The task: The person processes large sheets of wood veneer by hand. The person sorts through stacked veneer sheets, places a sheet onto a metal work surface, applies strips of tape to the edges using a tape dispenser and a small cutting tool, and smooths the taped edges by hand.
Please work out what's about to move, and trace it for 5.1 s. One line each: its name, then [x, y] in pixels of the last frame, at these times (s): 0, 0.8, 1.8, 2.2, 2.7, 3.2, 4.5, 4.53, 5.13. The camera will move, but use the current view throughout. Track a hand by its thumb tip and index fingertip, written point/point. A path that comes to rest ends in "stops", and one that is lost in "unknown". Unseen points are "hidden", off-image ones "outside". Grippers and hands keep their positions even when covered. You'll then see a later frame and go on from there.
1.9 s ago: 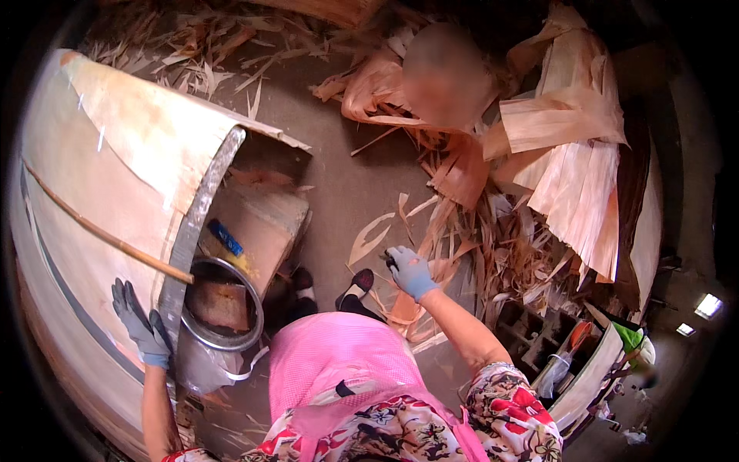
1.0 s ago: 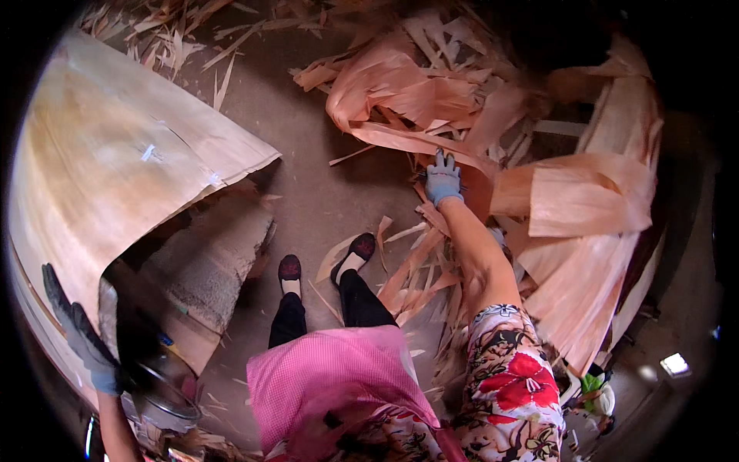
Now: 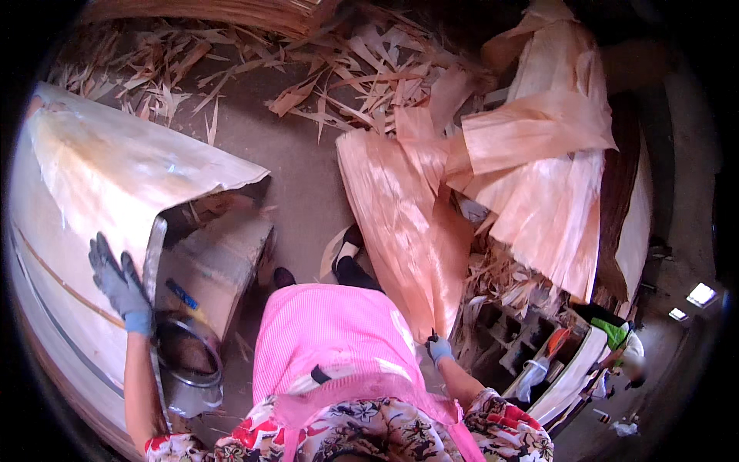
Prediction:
reddish veneer scrap strip: [404, 225] [383, 258] [378, 267] stops
long bamboo stick: [60, 281] [60, 281] [62, 309] [53, 286] [30, 282] [28, 276] hidden hidden hidden
large taped veneer sheet: [98, 202] [98, 202] [98, 202] [98, 202] [89, 204] [78, 188] [127, 160] [129, 160] [90, 138]
small dark cutting knife: [433, 335] hidden [140, 298] hidden hidden hidden [157, 341] [156, 342] [147, 307]
left hand: [121, 253]/[100, 234] [147, 258]/[107, 236] [160, 378]/[157, 368] [155, 388]/[147, 381] [110, 341]/[109, 350] [75, 320]/[73, 319] [123, 320]/[100, 313] stops
right hand: [425, 342]/[426, 342] [437, 289]/[442, 273] [147, 311]/[152, 309] [198, 308]/[198, 296] [201, 323]/[180, 291] [221, 318]/[183, 294] [174, 336]/[138, 317] [172, 336]/[135, 316] [142, 313]/[126, 277]

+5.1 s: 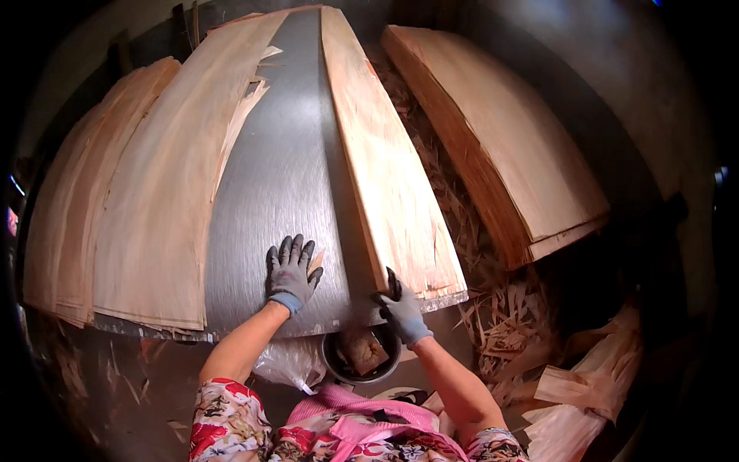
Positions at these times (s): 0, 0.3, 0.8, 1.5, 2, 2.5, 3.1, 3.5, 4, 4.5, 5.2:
large taped veneer sheet: [387, 162] [404, 172] [456, 189] [509, 190] [538, 180] [550, 165] [548, 154] [539, 171] [515, 202] [521, 198] [480, 213]
small dark cutting knife: [379, 299] [426, 288] [498, 265] [571, 237] [620, 228] [614, 216] [613, 212] [614, 211] [592, 228] [596, 222] [595, 223]
left hand: [318, 269]/[310, 241] [320, 268]/[313, 238] [385, 257]/[377, 232] [387, 269]/[379, 238] [468, 277]/[454, 279] [477, 236]/[475, 236] [520, 211]/[515, 205] [500, 237]/[500, 236] [527, 259]/[524, 260] [519, 248]/[511, 240] [515, 287]/[502, 290]
right hand: [376, 297]/[387, 271] [419, 286]/[428, 262] [477, 283]/[473, 269] [561, 243]/[553, 239] [612, 235]/[606, 231] [608, 218]/[604, 215] [608, 213]/[605, 210] [611, 213]/[611, 210] [589, 228]/[590, 223] [593, 223]/[593, 218] [591, 223]/[592, 219]

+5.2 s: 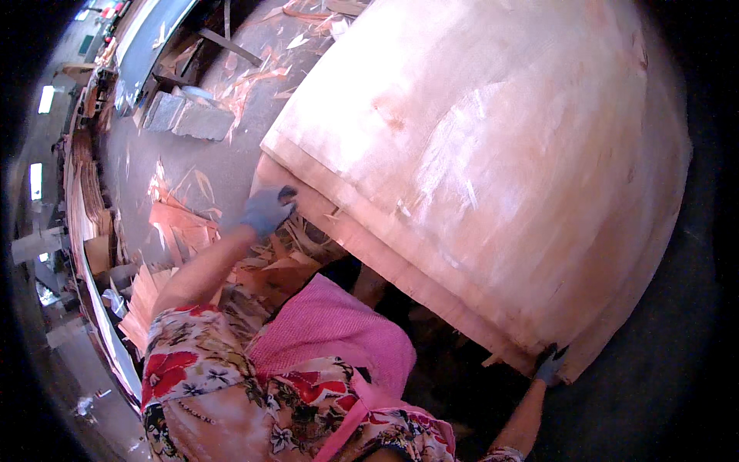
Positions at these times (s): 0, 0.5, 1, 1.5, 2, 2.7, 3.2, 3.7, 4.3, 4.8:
long bamboo stick: hidden hidden hidden hidden hidden hidden hidden hidden [673, 237] [606, 187]
large taped veneer sheet: [485, 150] [512, 113] [520, 118] [517, 125] [516, 130] [479, 161] [479, 166] [472, 182] [514, 129] [514, 129]
small dark cutting knife: [560, 352] [556, 346] [551, 352] [541, 364] [539, 358] [549, 347] [537, 348] [535, 336] hidden hidden
left hand: [288, 206]/[282, 193] [315, 158]/[326, 161] [302, 135]/[320, 133] [294, 178]/[301, 172] [301, 179]/[309, 175] [302, 169]/[310, 179] [301, 163]/[307, 172] [297, 165]/[303, 175] [365, 210]/[369, 178] [368, 212]/[370, 181]
right hand: [557, 345]/[567, 344] [551, 340]/[560, 341] [547, 342]/[559, 344] [539, 354]/[550, 353] [538, 350]/[548, 350] [542, 342]/[555, 342] [531, 337]/[544, 338] [528, 330]/[543, 330] [527, 394]/[540, 395] [499, 322]/[511, 319]

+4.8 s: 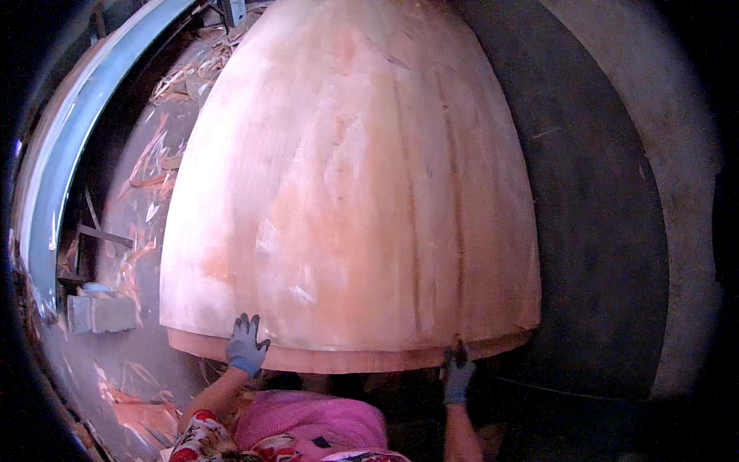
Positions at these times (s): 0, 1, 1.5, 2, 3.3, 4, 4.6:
long bamboo stick: [455, 173] [368, 108] [317, 94] [134, 109] [58, 143] [46, 151] [42, 150]
left hand: [267, 344]/[253, 317] [248, 408]/[246, 405] [272, 409]/[271, 406] outside [175, 455]/[175, 450] [85, 373]/[87, 371] [37, 310]/[36, 302]
right hand: [449, 353]/[459, 342] [394, 265]/[394, 269] [374, 277]/[373, 278] [208, 316]/[205, 311] [70, 247]/[70, 233] [50, 249]/[52, 239] [43, 251]/[43, 237]

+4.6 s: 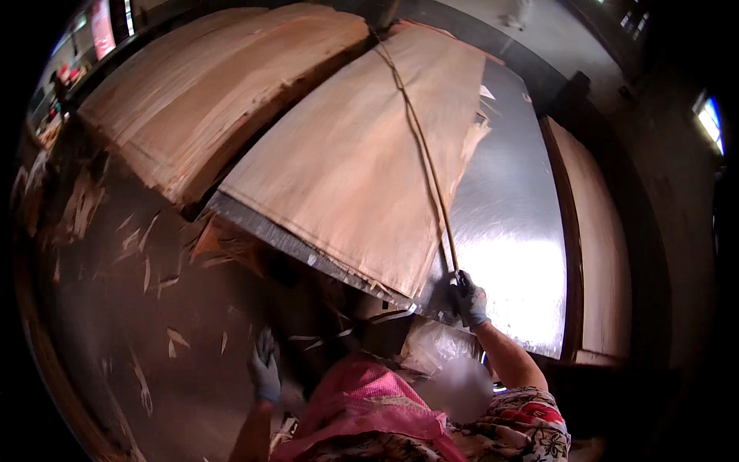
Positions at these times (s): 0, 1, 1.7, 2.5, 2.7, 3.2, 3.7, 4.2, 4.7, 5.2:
long bamboo stick: [423, 144] [358, 186] [358, 186] [366, 158] [378, 158] [370, 165] [374, 158] [320, 271] [330, 267] hidden
large veneer sheet with an oval hole: [364, 162] [379, 189] [387, 167] [386, 162] [383, 167] [380, 174] [384, 164] [378, 141] [354, 137] [349, 155]
small dark cutting knife: hidden [413, 308] hidden hidden hidden hidden hidden hidden hidden [328, 242]
left hand: [273, 348]/[266, 332] [321, 211]/[325, 182] [369, 243]/[379, 239] [387, 216]/[372, 229] [388, 216]/[375, 226] [389, 218]/[393, 219] [386, 232]/[386, 234] [288, 163]/[289, 163] [267, 199]/[266, 201] [263, 207]/[265, 209]
right hand: [456, 291]/[463, 275] [408, 316]/[422, 304] [367, 261]/[380, 257] [306, 299]/[309, 296] [304, 295]/[303, 294] [299, 288]/[312, 278] [301, 286]/[312, 277] [303, 283]/[305, 281] [317, 278]/[326, 268] [313, 235]/[325, 237]

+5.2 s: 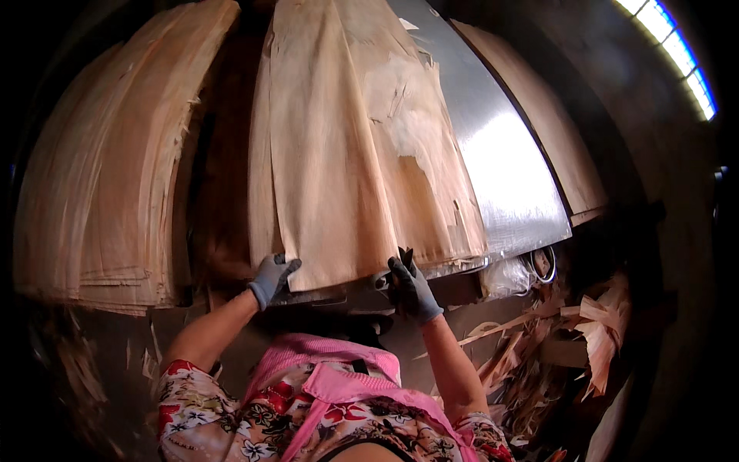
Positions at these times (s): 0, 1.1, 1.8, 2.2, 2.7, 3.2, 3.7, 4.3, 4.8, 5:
long bamboo stick: hidden hidden hidden hidden hidden hidden [530, 254] [539, 238] [523, 142] [526, 144]
large veneer sheet with an oval hole: [329, 150] [315, 136] [366, 98] [414, 103] [436, 138] [421, 134] [423, 132] [438, 133] [455, 136] [461, 138]
small dark cutting knife: [405, 256] [463, 239] [552, 213] [548, 213] [537, 232] [533, 232] [537, 238] [540, 245] hidden hidden
left hand: [300, 261]/[299, 260] [243, 279]/[240, 266] [272, 197]/[287, 191] [326, 191]/[330, 193] [385, 256]/[386, 263] [396, 252]/[400, 259] [380, 256]/[384, 260] [375, 253]/[376, 258] [375, 253]/[376, 257] [383, 254]/[383, 260]
right hand: [393, 260]/[392, 251] [425, 253]/[435, 229] [530, 213]/[535, 200] [532, 214]/[536, 202] [528, 235]/[530, 224] [526, 236]/[527, 227] [522, 279]/[524, 271] [532, 247]/[530, 242] [538, 247]/[539, 243] [540, 249]/[541, 245]

